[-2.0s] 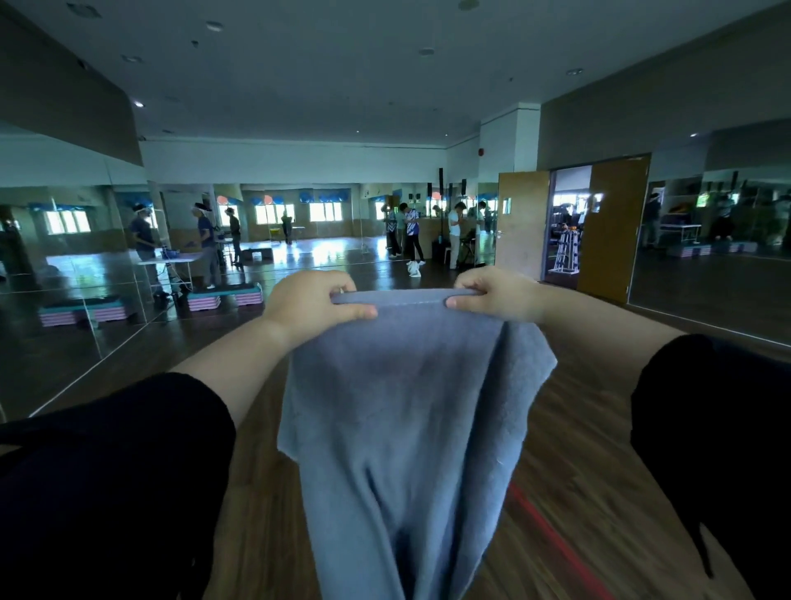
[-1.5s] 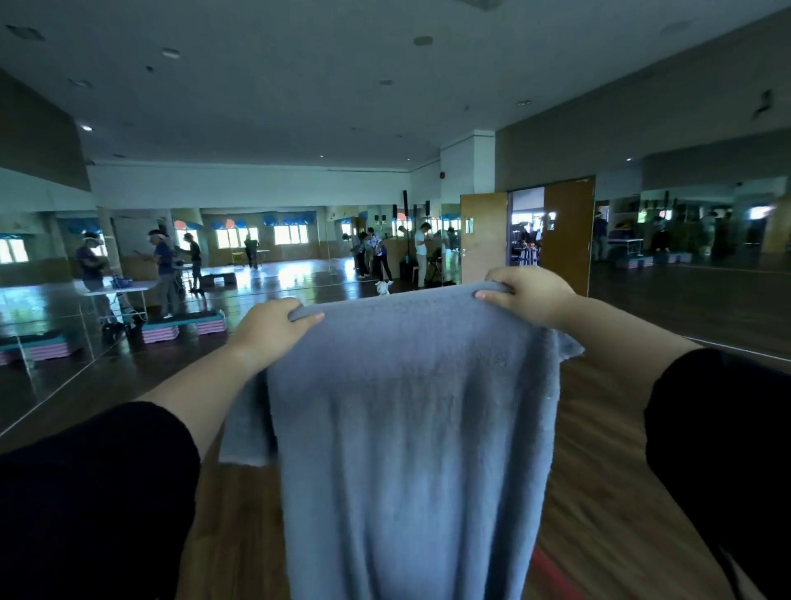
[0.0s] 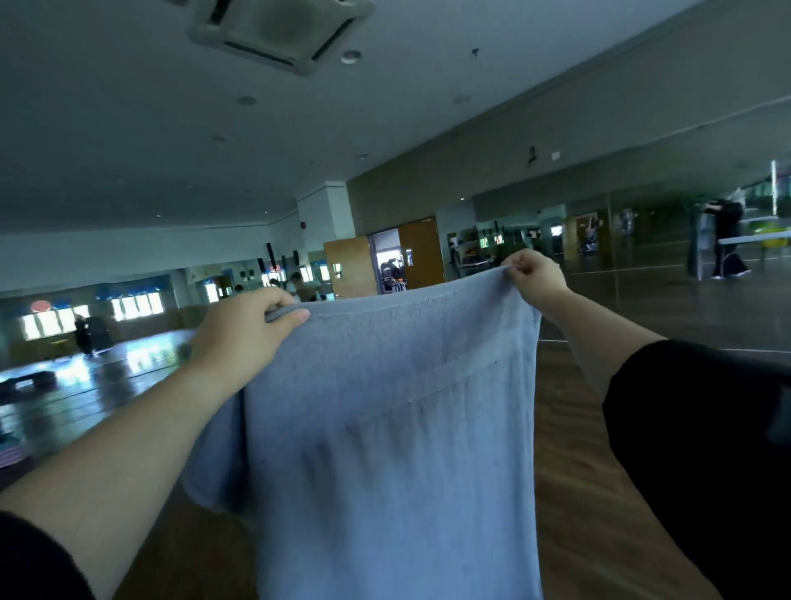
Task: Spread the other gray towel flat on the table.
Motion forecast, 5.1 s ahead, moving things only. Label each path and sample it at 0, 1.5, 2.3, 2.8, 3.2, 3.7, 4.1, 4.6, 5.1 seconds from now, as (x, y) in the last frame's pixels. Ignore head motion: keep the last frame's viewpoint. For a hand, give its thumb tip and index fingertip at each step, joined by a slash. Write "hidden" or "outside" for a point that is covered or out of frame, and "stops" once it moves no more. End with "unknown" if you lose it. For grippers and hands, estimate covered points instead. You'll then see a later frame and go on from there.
right hand: (512, 265)/(506, 265) outside unknown

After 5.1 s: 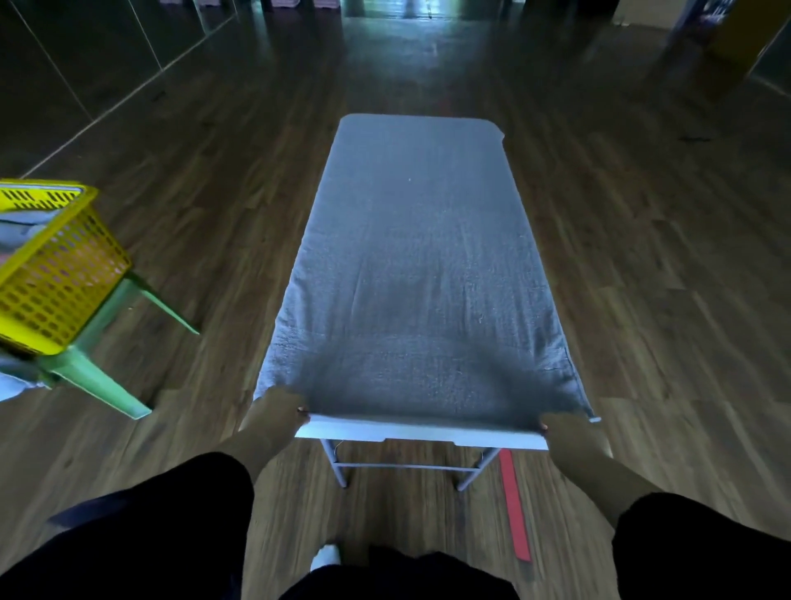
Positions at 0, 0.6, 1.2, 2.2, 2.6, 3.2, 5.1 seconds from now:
left hand: (305, 415)/(304, 412) (306, 406)/(304, 405) (388, 414)/(392, 406) (293, 422)/(303, 398) (274, 413)/(293, 403) (338, 401)/(355, 391) (233, 395)/(242, 398)
right hand: (561, 437)/(544, 427) (549, 426)/(552, 430) (569, 449)/(558, 430) (488, 449)/(471, 405) (477, 430)/(471, 408) (475, 393)/(479, 392) (461, 427)/(453, 393)

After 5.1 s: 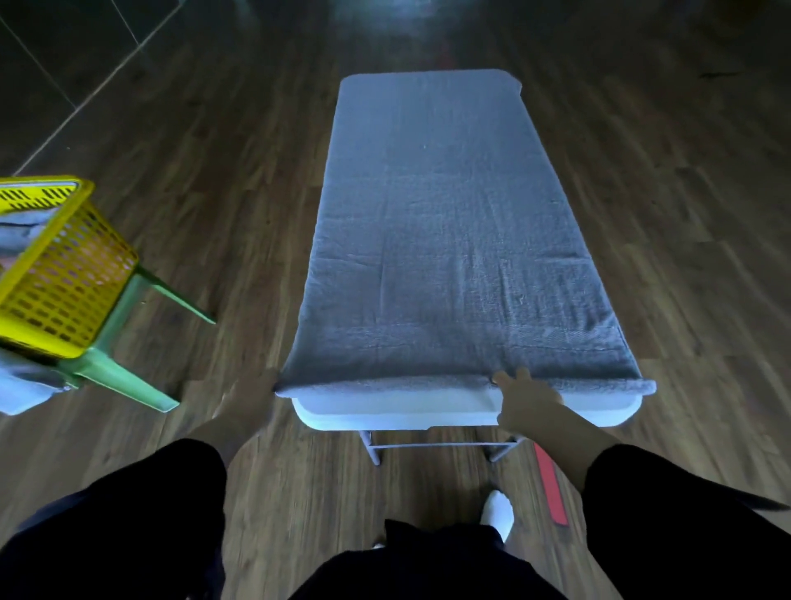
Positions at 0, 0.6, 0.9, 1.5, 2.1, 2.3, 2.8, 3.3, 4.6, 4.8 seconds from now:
gray towel: (442, 229) (436, 228) (444, 226) (450, 214) (444, 209) (444, 208) (451, 195) (447, 183) (441, 182) (442, 176)
left hand: (268, 392)/(277, 394) (340, 389)/(347, 372) (335, 389)/(355, 369) (330, 361)/(328, 365) (305, 346)/(318, 334) (321, 360)/(328, 351) (339, 334)/(343, 330) (346, 301)/(348, 291) (366, 304)/(360, 308) (364, 278)/(359, 272)
right hand: (512, 410)/(499, 375) (524, 404)/(510, 376) (580, 395)/(568, 378) (583, 375)/(580, 359) (611, 337)/(600, 320) (588, 354)/(582, 349) (590, 326)/(578, 317) (576, 302)/(575, 285) (546, 295)/(547, 298) (565, 281)/(555, 266)

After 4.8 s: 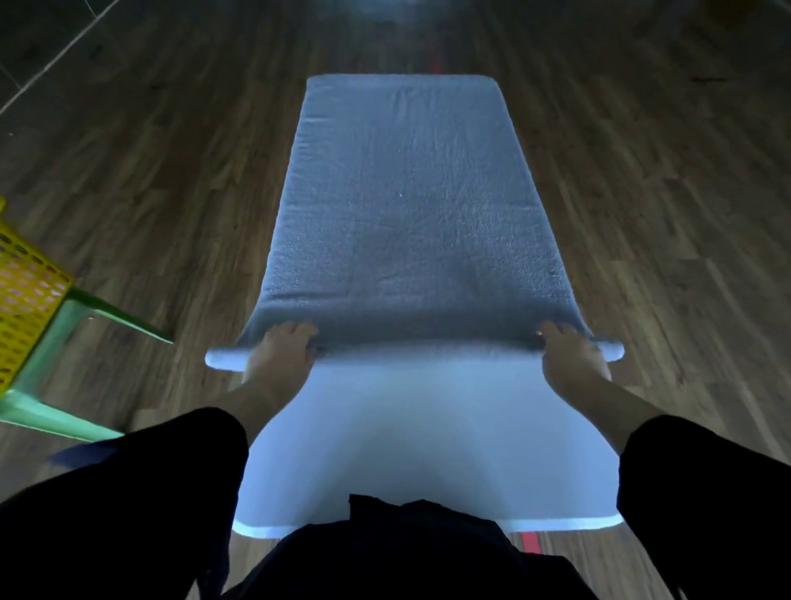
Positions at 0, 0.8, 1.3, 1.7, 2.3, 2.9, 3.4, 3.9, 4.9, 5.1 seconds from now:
gray towel: (410, 225) (412, 227) (412, 231) (412, 239) (412, 246) (414, 252) (415, 248) (414, 256) (418, 280) (418, 281)
left hand: (315, 348)/(311, 336) (334, 366)/(327, 353) (331, 349)/(329, 339) (332, 375)/(323, 373) (324, 374)/(316, 374) (330, 372)/(320, 371) (327, 359)/(322, 341) (337, 365)/(329, 337) (338, 341)/(331, 317) (336, 364)/(333, 340)
right hand: (551, 353)/(540, 332) (531, 371)/(533, 349) (552, 342)/(543, 333) (521, 380)/(531, 376) (527, 363)/(528, 358) (522, 372)/(526, 367) (528, 359)/(528, 339) (519, 369)/(522, 339) (520, 342)/(518, 319) (516, 366)/(515, 338)

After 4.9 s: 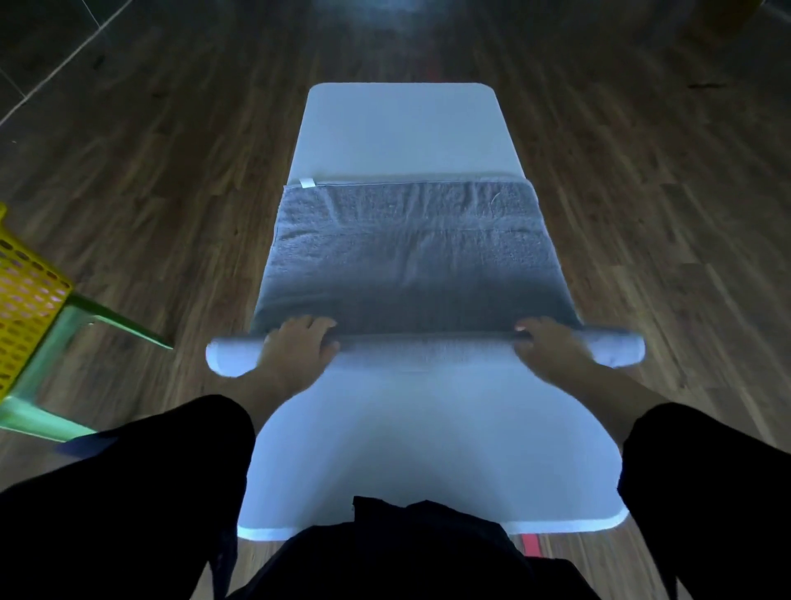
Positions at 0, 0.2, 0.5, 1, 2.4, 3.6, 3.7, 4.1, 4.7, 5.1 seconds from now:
gray towel: (417, 285) (417, 286) (418, 302) (415, 313) (417, 336) (415, 279) (412, 277) (413, 293) (402, 431) (399, 457)
left hand: (337, 346)/(329, 322) (334, 369)/(331, 345) (327, 343)/(327, 325) (333, 353)/(332, 338) (330, 375)/(328, 336) (317, 289)/(318, 260) (314, 281)/(315, 257) (308, 302)/(320, 272) (321, 376)/(346, 352) (293, 384)/(319, 341)
right hand: (519, 347)/(516, 323) (515, 370)/(514, 342) (522, 340)/(522, 327) (516, 367)/(518, 335) (514, 375)/(519, 338) (495, 290)/(502, 261) (490, 282)/(498, 258) (489, 313)/(488, 283) (490, 390)/(462, 368) (480, 369)/(506, 329)

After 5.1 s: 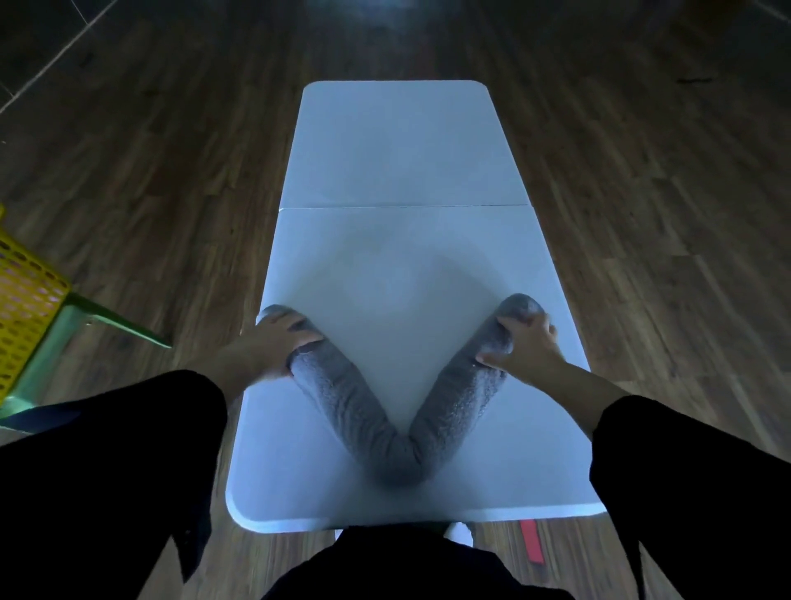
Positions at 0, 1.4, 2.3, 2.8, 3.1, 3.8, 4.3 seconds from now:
gray towel: (400, 443) (404, 444) (366, 381) (10, 471) outside outside outside
left hand: (296, 376)/(320, 334) (323, 439)/(355, 353) (309, 436)/(305, 391) outside outside outside outside
right hand: (477, 357)/(501, 318) (406, 409)/(397, 360) (424, 393)/(382, 331) (123, 447)/(63, 395) outside outside outside

